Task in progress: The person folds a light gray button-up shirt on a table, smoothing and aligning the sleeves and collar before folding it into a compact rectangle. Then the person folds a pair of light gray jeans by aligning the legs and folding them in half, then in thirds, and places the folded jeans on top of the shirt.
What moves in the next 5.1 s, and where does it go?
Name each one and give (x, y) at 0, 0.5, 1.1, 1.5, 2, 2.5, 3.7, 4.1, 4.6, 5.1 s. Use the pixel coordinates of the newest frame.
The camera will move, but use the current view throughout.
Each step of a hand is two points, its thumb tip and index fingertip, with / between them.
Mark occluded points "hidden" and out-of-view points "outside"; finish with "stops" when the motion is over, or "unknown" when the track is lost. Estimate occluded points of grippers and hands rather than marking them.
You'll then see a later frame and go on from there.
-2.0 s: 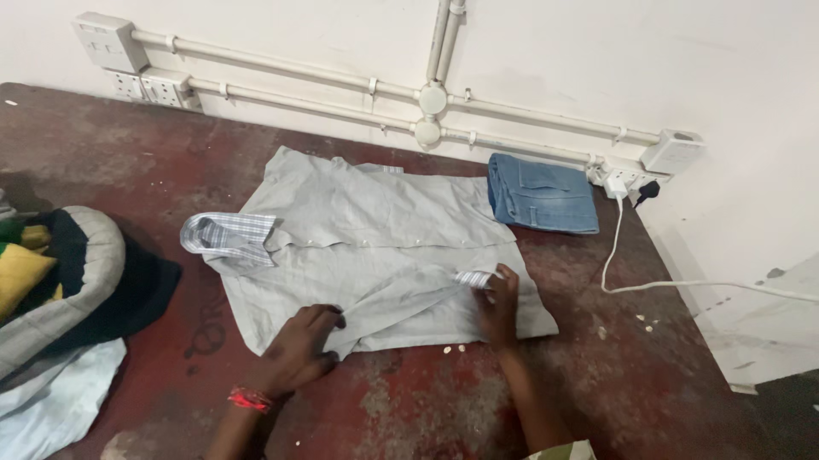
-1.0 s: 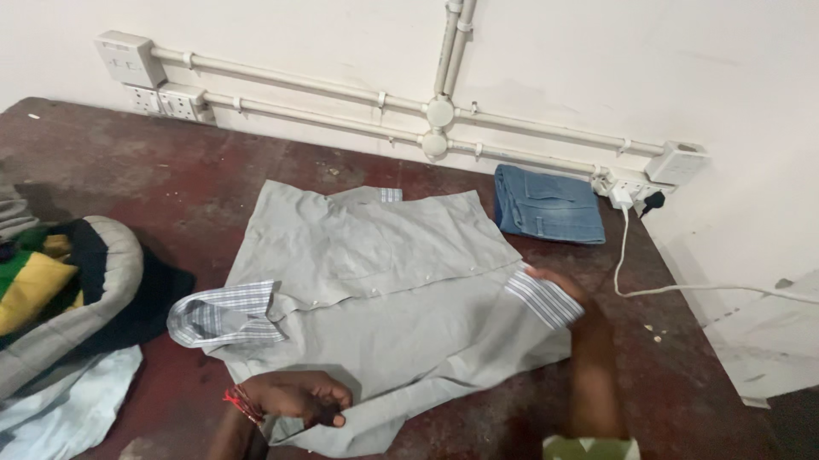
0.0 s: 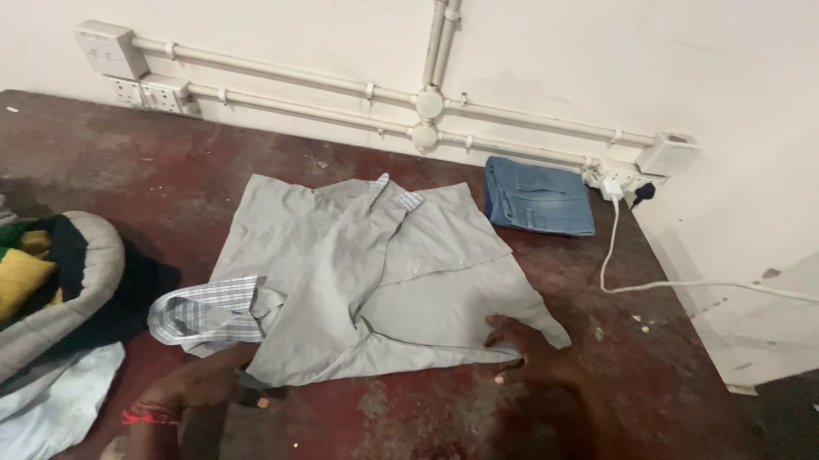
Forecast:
light gray button-up shirt: (371, 281) (376, 275) (403, 250) (401, 271) (395, 236) (385, 217) (388, 223) stops
left hand: (265, 406)/(285, 352) (253, 296)/(261, 275) (296, 145)/(269, 110) (343, 334)/(336, 299) (345, 268)/(329, 236) (315, 305)/(293, 286) (350, 283)/(349, 276) (430, 312)/(408, 264) (372, 271)/(381, 254) (406, 369)/(415, 321)
right hand: (499, 373)/(492, 344) (602, 263)/(600, 260) (491, 150)/(515, 117) (454, 317)/(455, 292) (434, 266)/(447, 236) (439, 233)/(447, 218) (533, 247)/(532, 225) (512, 265)/(487, 231) (434, 303)/(416, 319) (431, 328)/(430, 277)

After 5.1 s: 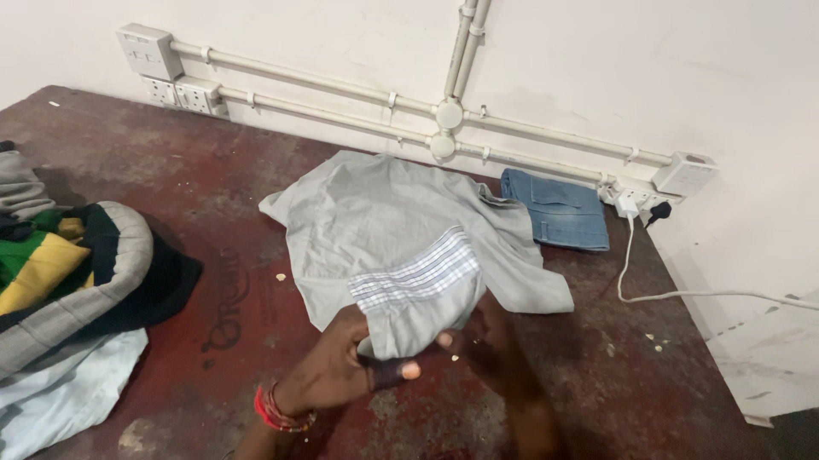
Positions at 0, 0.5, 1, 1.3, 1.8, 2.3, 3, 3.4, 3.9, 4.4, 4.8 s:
light gray button-up shirt: (407, 233) (409, 230) (405, 237) (405, 242) (409, 242) (403, 236) (395, 293) (393, 294) (395, 297) (391, 296) (393, 289)
left hand: (415, 374)/(427, 328) (395, 358)/(387, 288) (367, 421)/(371, 394) (341, 377)/(340, 347) (346, 422)/(340, 369) (344, 398)/(347, 353) outside/(326, 447) (292, 305)/(321, 320) (313, 319)/(302, 326) (317, 299)/(314, 309) (314, 240)/(323, 247)
right hand: (442, 336)/(444, 287) (442, 332)/(432, 302) (425, 427)/(419, 420) (403, 374)/(398, 349) (415, 373)/(403, 348) outside/(373, 439) unknown

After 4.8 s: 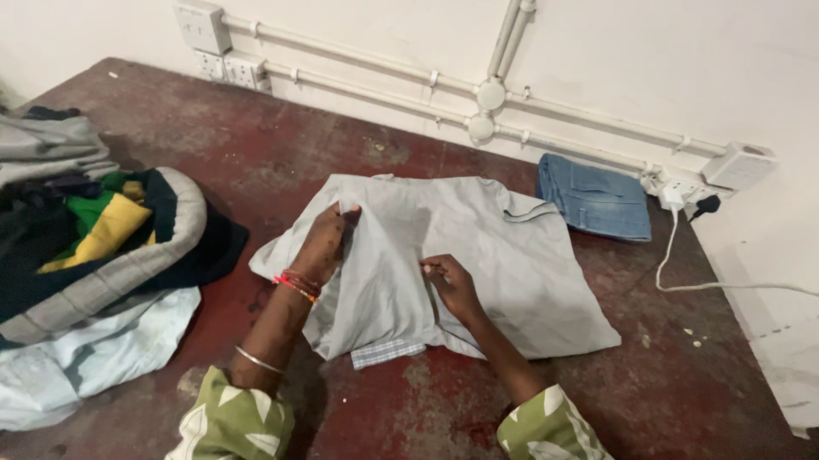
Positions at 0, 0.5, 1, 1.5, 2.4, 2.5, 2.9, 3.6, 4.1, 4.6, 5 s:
light gray button-up shirt: (429, 266) (425, 267) (427, 271) (406, 278) (410, 281) (405, 286) (412, 287) (411, 284) (418, 249) (417, 297) (409, 292)
left hand: (356, 211)/(364, 218) (339, 250)/(339, 236) (339, 362)/(321, 326) (341, 355)/(343, 312) (384, 304)/(380, 298) (375, 301)/(374, 292) (387, 398)/(385, 325) (306, 376)/(322, 337) (366, 320)/(378, 279) (306, 149)/(276, 114) (339, 193)/(315, 183)
right hand: (429, 268)/(426, 263) (440, 269)/(434, 265) (523, 328)/(524, 301) (583, 399)/(578, 368) (572, 319)/(581, 300) (571, 327)/(579, 307) (491, 339)/(493, 311) (341, 386)/(344, 339) (399, 271)/(381, 259) (428, 348)/(392, 319) (519, 212)/(548, 190)

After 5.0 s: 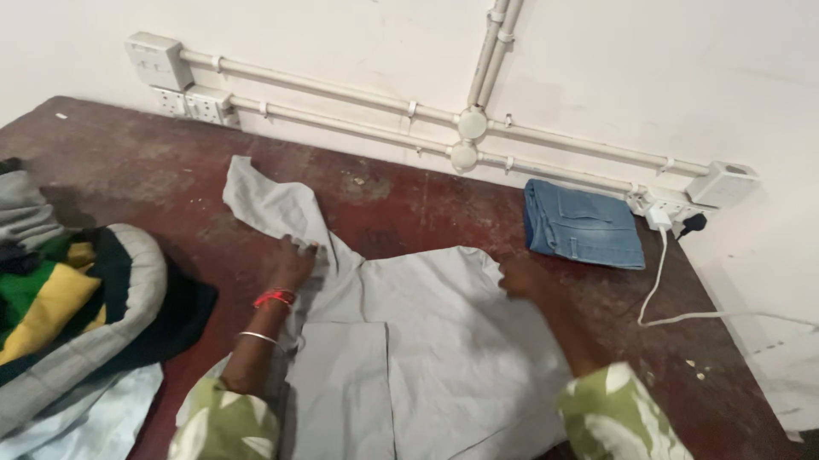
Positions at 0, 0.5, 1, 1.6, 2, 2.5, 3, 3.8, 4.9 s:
light gray button-up shirt: (403, 351) (409, 368) (405, 387) (402, 364) (397, 359) (393, 346) (395, 351) (389, 340) (399, 343)
left hand: (318, 249)/(292, 239) (369, 327)/(339, 298) (360, 361)/(331, 333) (302, 253)/(288, 249) (319, 267)/(317, 253) (310, 249)/(289, 226) (317, 264)/(308, 245) (327, 238)/(319, 229) (296, 229)/(325, 221)
right hand: (511, 254)/(539, 229) (499, 310)/(508, 283) (520, 335)/(532, 305) (350, 270)/(348, 260) (328, 216)/(311, 212) (335, 128)/(342, 104) (346, 180)/(356, 159) (332, 127)/(326, 107) (360, 115)/(359, 111)

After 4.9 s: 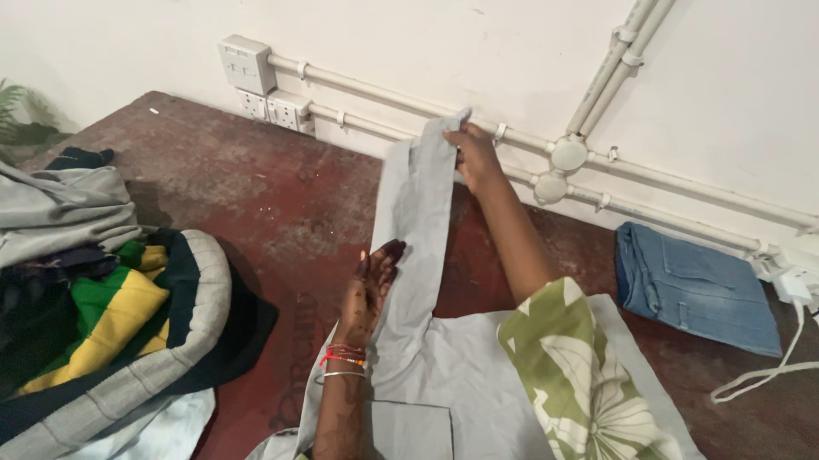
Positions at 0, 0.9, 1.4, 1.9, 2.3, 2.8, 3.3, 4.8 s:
light gray button-up shirt: (461, 402) (466, 405) (464, 404) (469, 407) (480, 443) outside outside outside
left hand: (363, 256)/(393, 247) (356, 274)/(371, 266) (392, 298)/(362, 267) (405, 307)/(364, 260) (376, 325)/(374, 287) (344, 340)/(342, 313) (343, 298)/(348, 283) outside/(371, 454)
right hand: (446, 134)/(445, 130) (441, 254)/(421, 242) (456, 235)/(450, 229) (423, 249)/(428, 236) (421, 284)/(421, 271) (446, 386)/(430, 369) (448, 415)/(437, 403) outside

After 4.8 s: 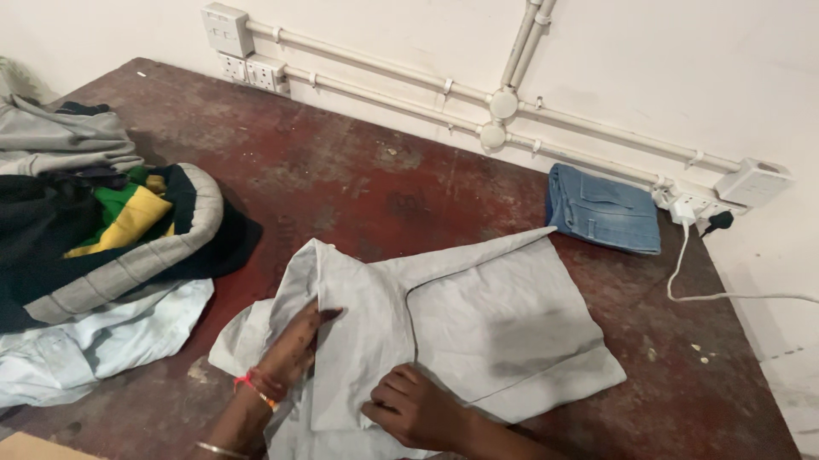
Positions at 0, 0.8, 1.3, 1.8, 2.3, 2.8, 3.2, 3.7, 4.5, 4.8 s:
light gray button-up shirt: (422, 335) (414, 344) (407, 340) (410, 336) (404, 331) (403, 299) (412, 273) (407, 271) stops
left hand: (325, 309)/(343, 301) (384, 342)/(386, 314) (421, 438)/(409, 420) (419, 401)/(417, 373) (334, 252)/(300, 228) (347, 185)/(347, 183) (409, 203)/(400, 179) (406, 208)/(391, 184) (408, 207)/(392, 181) (416, 206)/(402, 183)
right hand: (380, 417)/(369, 410) (541, 358)/(537, 348) (580, 374)/(585, 360) (571, 331)/(579, 321) (525, 248)/(522, 242) (558, 250)/(551, 234) (570, 260)/(560, 236) (576, 246)/(581, 247) (562, 251)/(576, 252) (515, 231)/(529, 212)

